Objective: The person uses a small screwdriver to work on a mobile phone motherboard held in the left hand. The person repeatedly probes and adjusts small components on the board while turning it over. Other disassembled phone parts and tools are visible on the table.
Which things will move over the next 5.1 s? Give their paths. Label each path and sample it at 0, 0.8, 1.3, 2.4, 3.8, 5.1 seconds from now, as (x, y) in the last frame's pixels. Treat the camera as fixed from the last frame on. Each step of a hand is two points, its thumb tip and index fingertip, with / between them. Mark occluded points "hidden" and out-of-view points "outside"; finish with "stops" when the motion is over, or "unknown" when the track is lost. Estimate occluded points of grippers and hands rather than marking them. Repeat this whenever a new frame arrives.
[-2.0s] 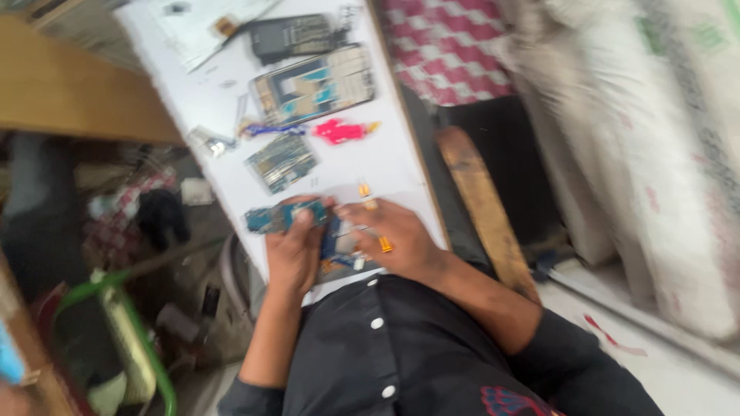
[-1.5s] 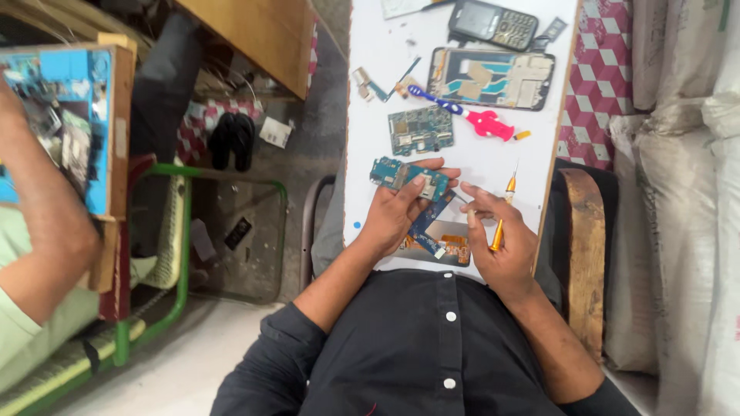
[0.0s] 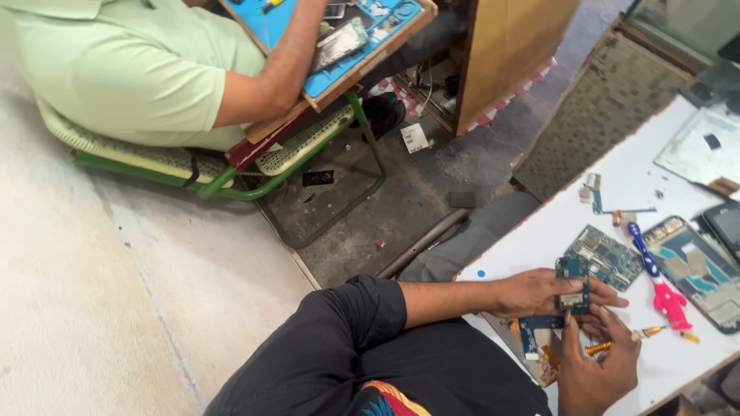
left hand: (578, 279)/(610, 295) (578, 287)/(605, 304) (575, 286)/(607, 304) (583, 276)/(609, 296) (572, 273)/(591, 266) (578, 273)/(608, 270)
right hand: (570, 318)/(599, 315) (571, 323)/(597, 322) (556, 323)/(594, 314) (551, 312)/(599, 305) (571, 318)/(598, 317) (601, 340)/(601, 318)

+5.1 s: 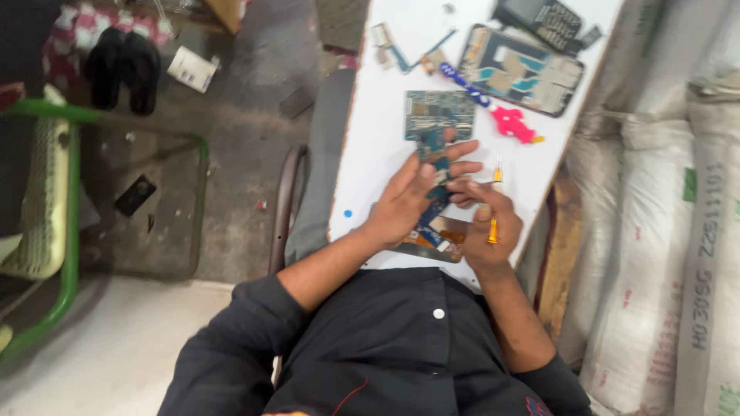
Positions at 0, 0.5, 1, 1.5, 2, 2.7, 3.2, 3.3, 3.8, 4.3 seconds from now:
narrow teal phone motherboard: (434, 163) (433, 166) (454, 171) (459, 170) (467, 170) (461, 171) (472, 175) (469, 174) (463, 168) (454, 171)
small gold screwdriver: (495, 208) (518, 212) (484, 255) (486, 248) (489, 243) (496, 254) (500, 247) (512, 244) (491, 237) (484, 233)
left hand: (424, 168)/(451, 133) (424, 159)/(454, 140) (445, 162)/(478, 149) (453, 160)/(485, 146) (463, 159)/(492, 157) (458, 152)/(490, 154) (469, 163)/(497, 158) (466, 162)/(494, 147) (464, 157)/(486, 139) (453, 161)/(473, 131)
right hand: (481, 214)/(472, 184) (527, 245)/(516, 178) (482, 252)/(476, 215) (476, 237)/(463, 214) (482, 228)/(463, 208) (493, 241)/(476, 218) (522, 254)/(482, 210) (539, 250)/(496, 207) (492, 226)/(479, 199) (478, 227)/(472, 205)

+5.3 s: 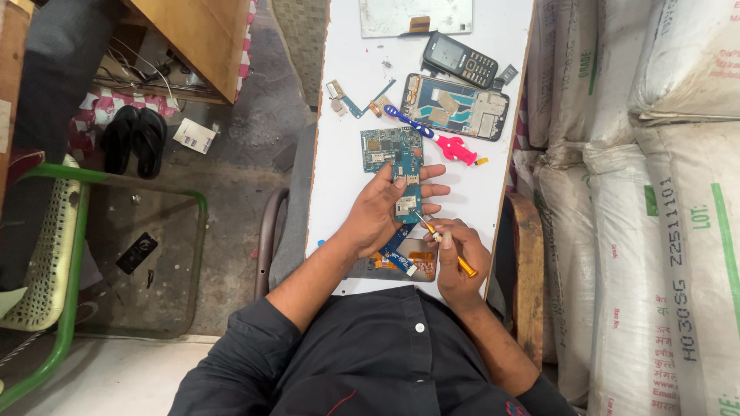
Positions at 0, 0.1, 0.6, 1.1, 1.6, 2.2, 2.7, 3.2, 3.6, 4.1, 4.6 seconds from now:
narrow teal phone motherboard: (406, 188) (406, 189) (404, 187) (403, 186) (408, 185) (418, 191) (429, 191) (420, 190) stops
small gold screwdriver: (449, 247) (448, 247) (444, 250) (430, 251) (444, 249) (458, 244) (456, 239) (457, 225) (444, 204) (438, 201) (436, 202)
left hand: (402, 176)/(420, 155) (402, 176)/(420, 154) (403, 178)/(418, 154) (400, 177)/(415, 153) (408, 177)/(424, 151) (418, 181)/(437, 168) (432, 187)/(439, 183) (423, 190)/(416, 176) (420, 200)/(413, 164) (420, 200)/(414, 172) (410, 195)/(402, 166)
right hand: (444, 238)/(439, 229) (444, 238)/(436, 230) (431, 236)/(432, 229) (416, 240)/(420, 231) (429, 235)/(428, 227) (446, 235)/(447, 216) (444, 232)/(454, 209) (437, 217)/(442, 206) (436, 224)/(435, 192) (429, 216)/(428, 189) (438, 215)/(440, 188)

